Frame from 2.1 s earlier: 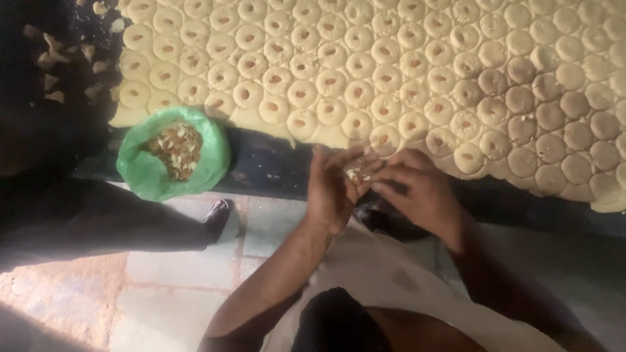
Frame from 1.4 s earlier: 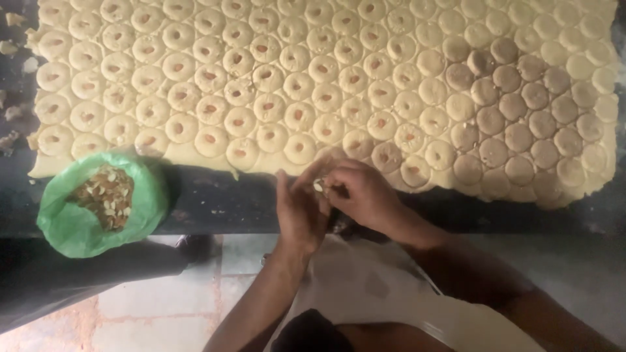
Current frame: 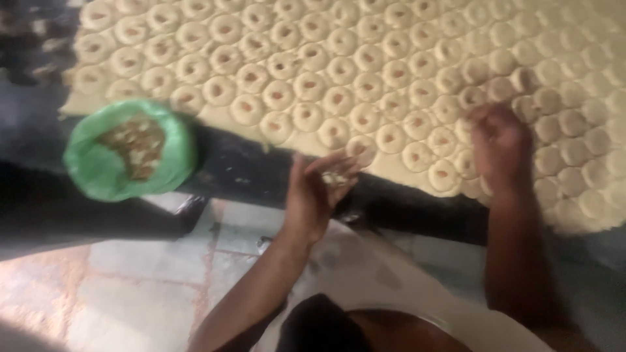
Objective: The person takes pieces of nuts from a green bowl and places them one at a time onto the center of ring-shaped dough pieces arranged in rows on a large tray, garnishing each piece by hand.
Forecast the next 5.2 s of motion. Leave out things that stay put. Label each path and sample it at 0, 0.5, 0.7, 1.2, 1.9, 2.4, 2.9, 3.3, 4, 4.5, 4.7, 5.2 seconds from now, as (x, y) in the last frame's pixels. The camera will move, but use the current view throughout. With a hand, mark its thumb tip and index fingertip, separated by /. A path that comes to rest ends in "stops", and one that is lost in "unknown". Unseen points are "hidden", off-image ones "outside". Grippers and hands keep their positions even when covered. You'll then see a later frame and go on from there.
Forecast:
green plastic-lined bowl of nuts: (129, 150) (129, 150) (129, 150) (129, 150) (129, 150) (129, 150) (129, 150) (129, 150) (129, 150) (129, 150) (129, 150) (159, 125)
handful of sliced almonds: (334, 179) (332, 187) (335, 186) (346, 175) (343, 180) hidden hidden hidden hidden hidden hidden hidden
left hand: (295, 155)/(342, 155) (294, 159)/(346, 159) (298, 157)/(353, 160) (303, 153)/(350, 153) (294, 154)/(346, 148) (350, 178)/(373, 162) (287, 182)/(309, 172) (285, 180)/(303, 174) (291, 183)/(301, 178) (173, 159)/(176, 157) (148, 144)/(146, 140) (160, 138)/(154, 123)
right hand: (475, 129)/(468, 121) (337, 192)/(341, 181) (345, 190)/(350, 181) (485, 92)/(488, 94) (415, 150)/(410, 141) (386, 162)/(357, 166) (465, 116)/(460, 127) (486, 62)/(485, 61) (510, 56)/(516, 27) (470, 99)/(475, 80) (430, 138)/(435, 125) (398, 190)/(399, 181)

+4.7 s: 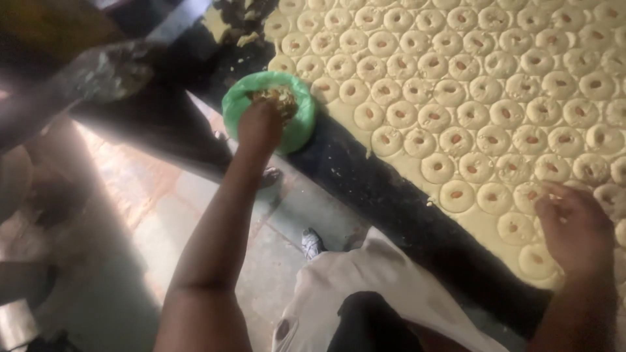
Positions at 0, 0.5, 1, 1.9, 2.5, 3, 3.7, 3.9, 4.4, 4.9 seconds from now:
green plastic-lined bowl of nuts: (271, 110) (297, 100) (311, 112) (331, 115) (317, 120) (312, 105) stops
handful of sliced almonds: hidden hidden hidden hidden hidden (346, 112) (345, 105) (346, 106) (347, 115) (374, 149)
left hand: (276, 113)/(276, 109) (285, 111)/(287, 98) (305, 133)/(303, 103) (322, 144)/(313, 115) (327, 143)/(319, 117) (322, 121)/(339, 109) (343, 98)/(354, 92) (339, 99)/(354, 93) (339, 107)/(352, 101) (357, 129)/(375, 132)
right hand: (540, 201)/(549, 191) (485, 237)/(488, 229) (352, 152)/(350, 134) (368, 122)/(366, 113) (351, 135)/(345, 124) (361, 101)/(360, 99) (343, 102)/(344, 90) (344, 110)/(342, 101) (348, 118)/(351, 109) (440, 115)/(442, 115)

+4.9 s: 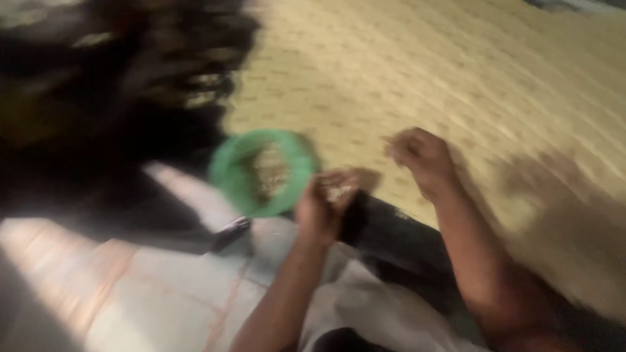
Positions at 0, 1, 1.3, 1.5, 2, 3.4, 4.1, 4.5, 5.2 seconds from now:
handful of sliced almonds: (337, 191) (354, 199) (361, 202) (353, 208) (348, 214) (357, 199) (351, 215) (357, 200) (362, 186)
left hand: (317, 175)/(334, 174) (341, 182)/(354, 181) (345, 185)/(361, 180) (342, 189)/(363, 186) (339, 196)/(358, 193) (345, 180)/(368, 177) (339, 193)/(365, 190) (346, 180)/(365, 182) (349, 170)/(367, 171)
right hand: (390, 148)/(392, 147) (498, 103)/(502, 98) (481, 102)/(488, 97) (412, 167)/(412, 162) (366, 219)/(364, 211) (466, 132)/(469, 126) (365, 210)/(362, 203) (479, 102)/(480, 101) (518, 70)/(526, 66)

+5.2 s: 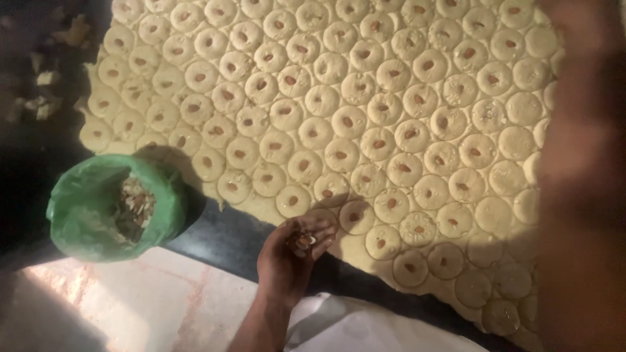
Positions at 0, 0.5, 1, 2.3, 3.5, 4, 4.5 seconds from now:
handful of sliced almonds: (305, 241) (283, 259) (291, 252) (300, 219) (286, 224) (306, 218) (302, 252)
left hand: (289, 222)/(313, 219) (263, 233)/(294, 224) (276, 232)/(296, 229) (277, 207)/(301, 197) (268, 208)/(293, 204) (281, 202)/(307, 194) (274, 245)/(295, 233)
right hand: (535, 27)/(547, 19) (318, 260)/(309, 248) (289, 256)/(280, 245) (436, 125)/(424, 119) (463, 27)/(468, 23) unknown

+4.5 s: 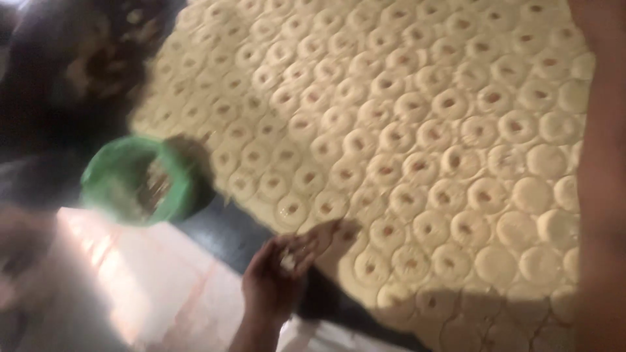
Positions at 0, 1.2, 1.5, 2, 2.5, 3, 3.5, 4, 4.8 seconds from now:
handful of sliced almonds: (288, 259) outside outside outside (269, 333) (293, 332) (306, 323) (311, 303) (312, 306)
left hand: (264, 246)/(285, 239) outside outside/(218, 347) (209, 337)/(233, 327) (252, 315)/(275, 311) (274, 314)/(300, 307) (285, 303)/(306, 296) (296, 285)/(313, 288) (299, 284)/(325, 286)

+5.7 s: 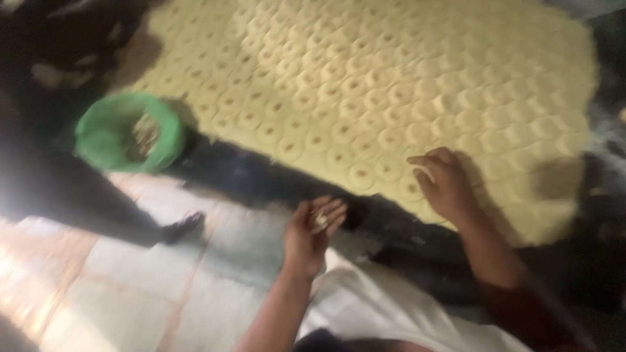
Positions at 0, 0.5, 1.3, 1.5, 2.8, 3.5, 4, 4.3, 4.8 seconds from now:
handful of sliced almonds: (320, 220) (329, 227) (317, 215) (316, 213) (329, 208) (317, 223) (303, 228) (294, 234) (293, 236)
left hand: (302, 202)/(326, 199) (313, 208)/(337, 207) (304, 197)/(326, 195) (302, 198)/(324, 193) (309, 188)/(331, 181) (300, 206)/(323, 201) (282, 215)/(304, 207) (275, 220)/(297, 211) (276, 222)/(296, 214)
right hand: (414, 175)/(408, 165) (340, 230)/(334, 219) (414, 148)/(416, 145) (418, 137)/(421, 137) (339, 208)/(329, 198) (420, 152)/(423, 148) (423, 135)/(433, 128) (385, 170)/(384, 163) (372, 171)/(374, 169)

